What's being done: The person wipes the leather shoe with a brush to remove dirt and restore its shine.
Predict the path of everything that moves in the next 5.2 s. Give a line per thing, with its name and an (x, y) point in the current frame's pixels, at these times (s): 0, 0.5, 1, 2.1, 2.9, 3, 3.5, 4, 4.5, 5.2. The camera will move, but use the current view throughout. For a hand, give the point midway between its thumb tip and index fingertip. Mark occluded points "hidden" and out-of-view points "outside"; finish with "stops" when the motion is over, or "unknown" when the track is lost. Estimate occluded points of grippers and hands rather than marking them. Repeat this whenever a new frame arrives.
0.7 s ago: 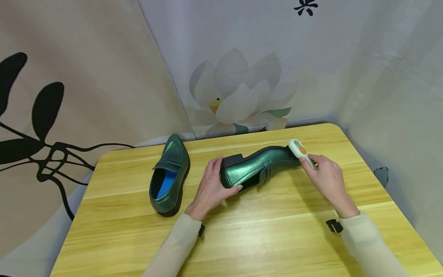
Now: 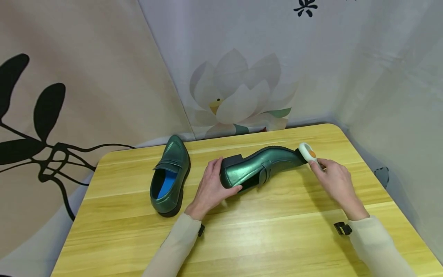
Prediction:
green leather loafer: (258, 168) (258, 167) hidden (257, 158) (250, 159) (250, 159) (250, 158) (250, 158) (250, 158) (235, 150)
white and orange shoe brush: (309, 155) (310, 156) (311, 155) (310, 149) (302, 150) (302, 150) (303, 151) (301, 152) stops

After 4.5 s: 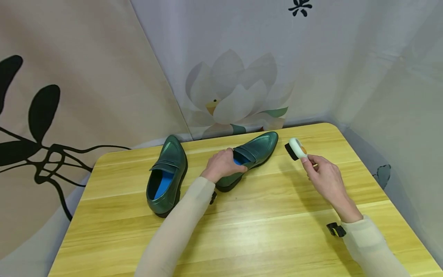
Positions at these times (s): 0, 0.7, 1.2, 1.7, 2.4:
green leather loafer: (247, 158) (232, 150) (197, 143) (142, 145) hidden
left hand: (236, 162) (215, 155) (179, 153) (125, 159) unknown

